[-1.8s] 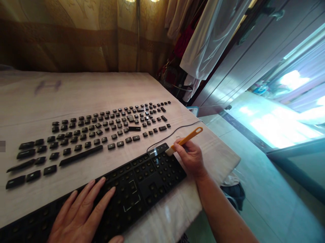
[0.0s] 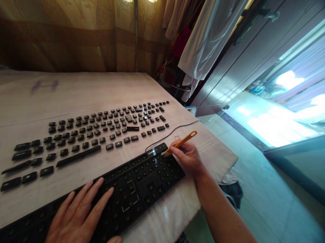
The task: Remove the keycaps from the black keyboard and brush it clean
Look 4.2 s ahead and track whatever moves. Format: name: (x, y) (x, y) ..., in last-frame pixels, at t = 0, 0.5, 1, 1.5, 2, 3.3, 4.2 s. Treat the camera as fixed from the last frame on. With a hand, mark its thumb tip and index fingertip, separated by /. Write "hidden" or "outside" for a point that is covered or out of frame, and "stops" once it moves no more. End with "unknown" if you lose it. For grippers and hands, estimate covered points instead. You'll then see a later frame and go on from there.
left hand: (112, 231)/(111, 191) (112, 230)/(111, 191) (112, 230)/(111, 191) (112, 229)/(111, 191) (113, 234)/(111, 192) outside outside

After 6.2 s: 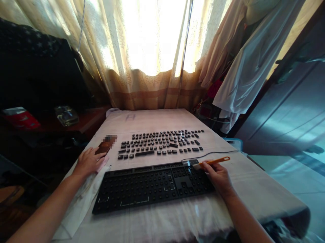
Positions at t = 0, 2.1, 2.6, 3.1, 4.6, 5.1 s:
orange-handled cleaning brush: (212, 163) (215, 162) (223, 148) (214, 155) (190, 152) (188, 152)
left hand: (104, 159)/(106, 156) (114, 160)/(114, 158) (174, 200)/(175, 168) (171, 197)/(176, 171) unknown
right hand: (201, 162)/(202, 163) (208, 159)/(205, 163) (210, 147)/(208, 149) (205, 155)/(203, 158) (184, 151)/(185, 155) (182, 151)/(183, 155)

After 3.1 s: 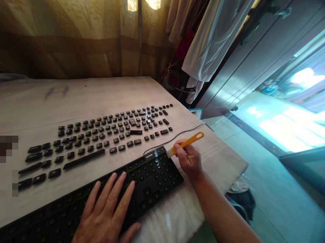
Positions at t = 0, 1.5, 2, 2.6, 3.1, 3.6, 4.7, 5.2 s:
orange-handled cleaning brush: (185, 144) (156, 145) (153, 146) (153, 146) (154, 144) stops
right hand: (175, 145)/(172, 148) (147, 146)/(149, 150) (144, 147)/(146, 151) (145, 148)/(146, 152) (145, 147)/(146, 151) (146, 147)/(147, 150) (146, 147)/(145, 151) (146, 149)/(144, 150)

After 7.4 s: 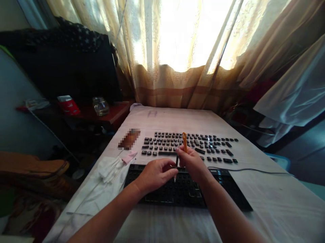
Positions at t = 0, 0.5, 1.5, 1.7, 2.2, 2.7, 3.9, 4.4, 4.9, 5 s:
orange-handled cleaning brush: (185, 143) (193, 147) (236, 153) (233, 152) (235, 153) (239, 158) (230, 162) (229, 162) (226, 162) (226, 163)
black wire keycap puller: (177, 161) (128, 146) (138, 134) hidden hidden hidden (137, 137) stops
left hand: (176, 169)/(177, 172) (129, 152)/(125, 154) (138, 139)/(135, 136) unknown
right hand: (174, 148)/(178, 153) (182, 148)/(180, 154) (223, 148)/(218, 154) (221, 149)/(217, 153) (224, 148)/(218, 153) (235, 148)/(224, 159) (219, 160)/(216, 164) (220, 160)/(218, 164) (217, 160)/(216, 164) (217, 161)/(215, 163)

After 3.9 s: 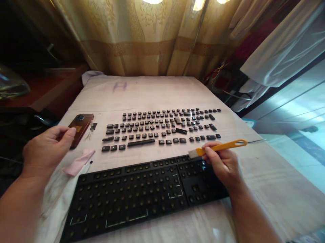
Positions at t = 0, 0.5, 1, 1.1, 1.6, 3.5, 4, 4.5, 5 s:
orange-handled cleaning brush: (217, 148) (216, 148) (212, 148) stops
white paper tissue: (55, 206) (55, 206) (55, 206) (55, 206) (55, 206) hidden hidden (17, 194) (42, 189)

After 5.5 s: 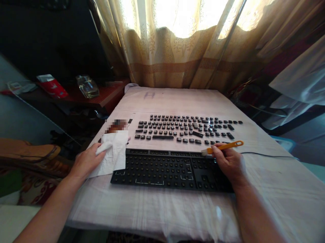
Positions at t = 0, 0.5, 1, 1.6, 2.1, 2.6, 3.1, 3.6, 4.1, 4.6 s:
orange-handled cleaning brush: (223, 147) (223, 147) (223, 147) (224, 147) (224, 149) (209, 145) (194, 142) (200, 149) (205, 151) (205, 153)
white paper tissue: (109, 154) (104, 156) (106, 155) (109, 153) (105, 155) (106, 151) (102, 146) stops
left hand: (103, 151)/(102, 146) (98, 142)/(98, 143) (95, 144)/(96, 140) (113, 127)/(112, 126) (88, 151)/(86, 153) (107, 174)/(108, 169) (99, 145)/(98, 139) (95, 170)/(97, 167) (97, 166)/(96, 165) (90, 161)/(97, 157)

